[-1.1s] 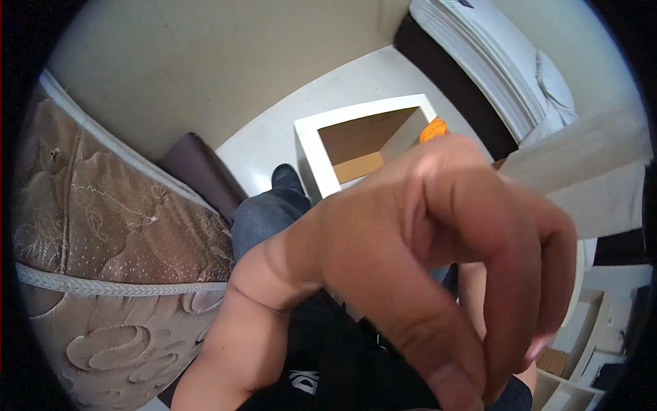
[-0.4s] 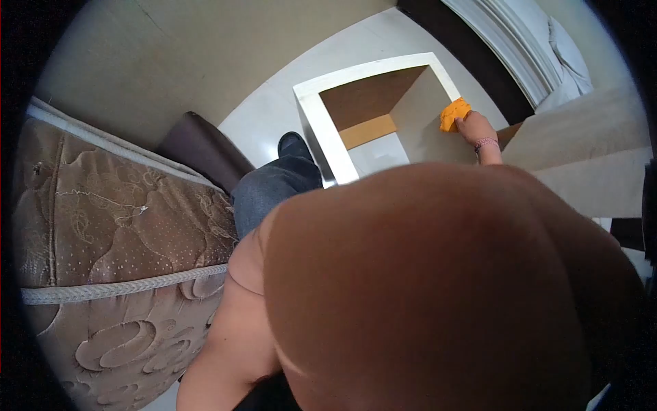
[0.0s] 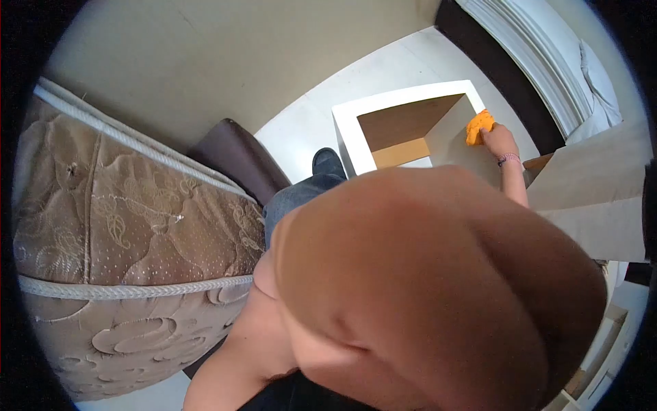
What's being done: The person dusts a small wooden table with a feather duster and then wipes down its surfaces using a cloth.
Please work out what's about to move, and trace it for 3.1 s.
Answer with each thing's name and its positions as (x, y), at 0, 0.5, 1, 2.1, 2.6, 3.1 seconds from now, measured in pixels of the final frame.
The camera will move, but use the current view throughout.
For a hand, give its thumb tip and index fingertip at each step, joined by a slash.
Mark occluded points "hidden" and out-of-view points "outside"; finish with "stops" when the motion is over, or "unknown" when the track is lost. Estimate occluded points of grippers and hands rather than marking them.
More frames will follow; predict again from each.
orange cloth: (478, 126) (507, 158) (511, 192) (495, 152) (505, 192) (489, 141)
left hand: (473, 301)/(461, 283) (490, 339)/(471, 320) outside/(456, 388) (428, 100)/(436, 103) (459, 119)/(462, 102) (466, 133)/(465, 112)
right hand: (483, 129)/(491, 131) (512, 162)/(517, 171) (519, 194)/(525, 201) (497, 140)/(499, 153) (503, 185)/(513, 192) (485, 136)/(497, 143)

